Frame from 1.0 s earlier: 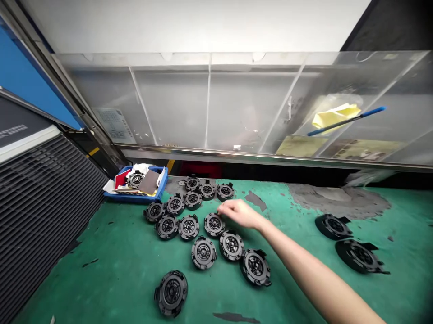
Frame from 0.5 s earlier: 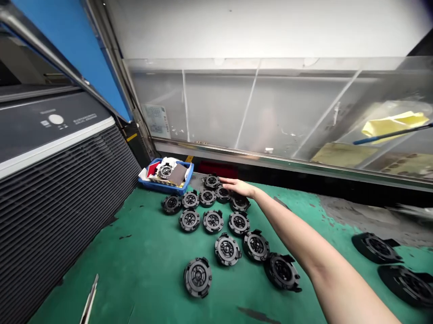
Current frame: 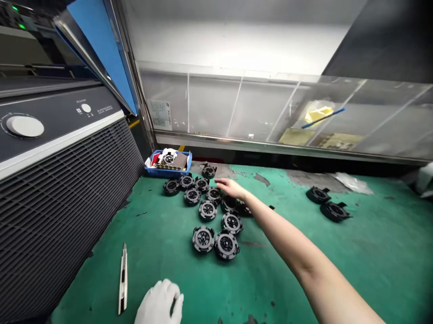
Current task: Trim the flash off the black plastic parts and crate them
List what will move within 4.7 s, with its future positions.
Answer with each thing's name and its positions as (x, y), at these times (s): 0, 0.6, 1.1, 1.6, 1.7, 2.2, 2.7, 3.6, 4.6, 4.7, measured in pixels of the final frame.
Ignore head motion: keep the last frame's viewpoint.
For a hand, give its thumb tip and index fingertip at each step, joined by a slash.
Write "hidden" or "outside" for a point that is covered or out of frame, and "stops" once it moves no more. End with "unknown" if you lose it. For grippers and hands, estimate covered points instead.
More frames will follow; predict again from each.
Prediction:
round black plastic part: (203, 238) (206, 237) (180, 205) (163, 249) (158, 261) (187, 281) (187, 281) (186, 287) stops
silver utility knife: (123, 279) (123, 279) (124, 261) (169, 277) (195, 282) (212, 294) (216, 287) (206, 287) (206, 295) (209, 300)
left hand: (174, 294)/(175, 303) (192, 261)/(207, 237) (172, 227)/(175, 209) unknown
right hand: (216, 182)/(215, 179) (188, 284)/(187, 276) (113, 284)/(129, 274) (172, 305)/(174, 296) (198, 319)/(198, 305) (205, 316)/(206, 285) (217, 301)/(213, 284) (212, 296)/(208, 286) (211, 312)/(207, 297) (212, 317)/(205, 295)

